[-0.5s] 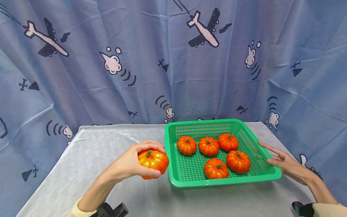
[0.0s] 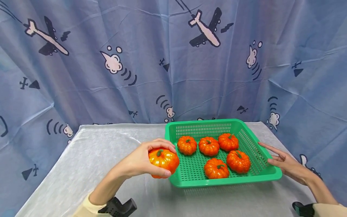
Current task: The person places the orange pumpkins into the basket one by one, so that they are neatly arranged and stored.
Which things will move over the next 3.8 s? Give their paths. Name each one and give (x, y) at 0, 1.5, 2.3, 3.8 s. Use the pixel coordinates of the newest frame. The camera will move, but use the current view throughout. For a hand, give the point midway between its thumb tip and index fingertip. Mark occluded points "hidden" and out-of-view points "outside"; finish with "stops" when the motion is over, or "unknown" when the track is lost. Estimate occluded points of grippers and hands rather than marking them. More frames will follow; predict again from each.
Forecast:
orange pumpkin: (164, 162) (192, 163) (197, 170) (192, 173)
left hand: (179, 162) (207, 165) (211, 172) (202, 174)

